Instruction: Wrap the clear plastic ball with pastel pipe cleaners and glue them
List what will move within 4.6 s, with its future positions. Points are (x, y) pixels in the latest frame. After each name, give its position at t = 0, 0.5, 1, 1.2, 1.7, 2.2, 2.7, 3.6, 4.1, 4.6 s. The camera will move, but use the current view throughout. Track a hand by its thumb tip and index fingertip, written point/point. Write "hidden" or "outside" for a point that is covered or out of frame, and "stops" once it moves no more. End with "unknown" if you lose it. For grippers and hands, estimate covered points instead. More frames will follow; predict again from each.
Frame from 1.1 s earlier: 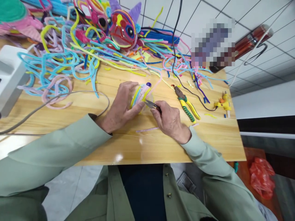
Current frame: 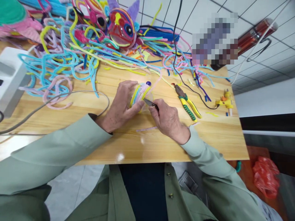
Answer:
left hand: (143, 104)/(139, 84) (142, 104)/(140, 84) (143, 104)/(140, 84) (142, 103)/(141, 84) (146, 108)/(140, 84) (146, 111)/(141, 84) (145, 109)/(142, 84) stops

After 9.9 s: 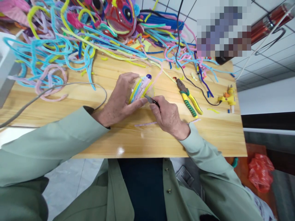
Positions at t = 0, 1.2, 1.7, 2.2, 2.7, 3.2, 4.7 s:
right hand: (150, 105)/(148, 100) (150, 104)/(148, 98) (150, 104)/(149, 100) (150, 104)/(149, 99) (151, 105)/(149, 99) (154, 103)/(150, 104) (158, 96)/(151, 107)

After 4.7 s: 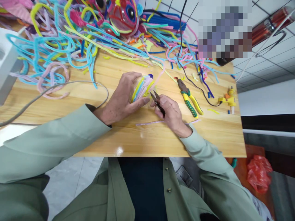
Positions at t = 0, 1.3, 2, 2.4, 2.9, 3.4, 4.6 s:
small black thread snips: (158, 104) (159, 99) (159, 98) (161, 99) (164, 100) hidden hidden
right hand: (161, 96)/(153, 106) (154, 101)/(155, 99) (154, 100)/(156, 101) (156, 100)/(157, 102) (162, 98)/(164, 94) (151, 107)/(148, 92) (152, 108)/(152, 90)

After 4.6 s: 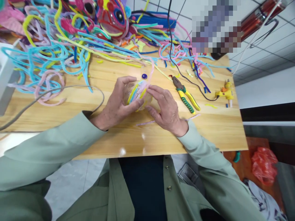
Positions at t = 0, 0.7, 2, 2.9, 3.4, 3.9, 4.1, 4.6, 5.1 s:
left hand: (143, 102)/(138, 80) (140, 103)/(141, 81) (141, 100)/(137, 81) (143, 98)/(137, 82) (143, 96)/(135, 83) (138, 91)/(134, 83) (142, 96)/(134, 83) (137, 100)/(134, 85) (137, 90)/(133, 78)
right hand: (146, 108)/(144, 89) (148, 104)/(142, 86) (146, 103)/(141, 87) (143, 105)/(142, 86) (142, 107)/(140, 89) (144, 106)/(141, 89) (141, 107)/(139, 90) (141, 119)/(145, 90) (143, 115)/(148, 85)

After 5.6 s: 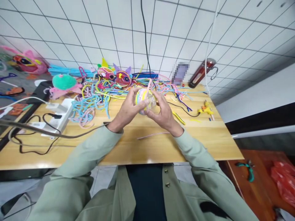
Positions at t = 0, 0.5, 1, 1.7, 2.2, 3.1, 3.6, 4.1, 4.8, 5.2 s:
clear ball wrapped with pastel pipe cleaners: (145, 101) (139, 116) (139, 117) (139, 117) (139, 118) stops
left hand: (148, 100)/(142, 89) (142, 118)/(138, 107) (140, 117)/(138, 108) (140, 118)/(137, 109) (141, 120)/(138, 109) (142, 120)/(141, 109) (139, 122)/(143, 110) (141, 123)/(142, 112) stops
right hand: (142, 111)/(148, 91) (141, 124)/(142, 108) (142, 125)/(142, 109) (142, 126)/(143, 109) (141, 128)/(144, 110) (147, 117)/(142, 114) (144, 116)/(145, 116) (143, 116)/(146, 117) stops

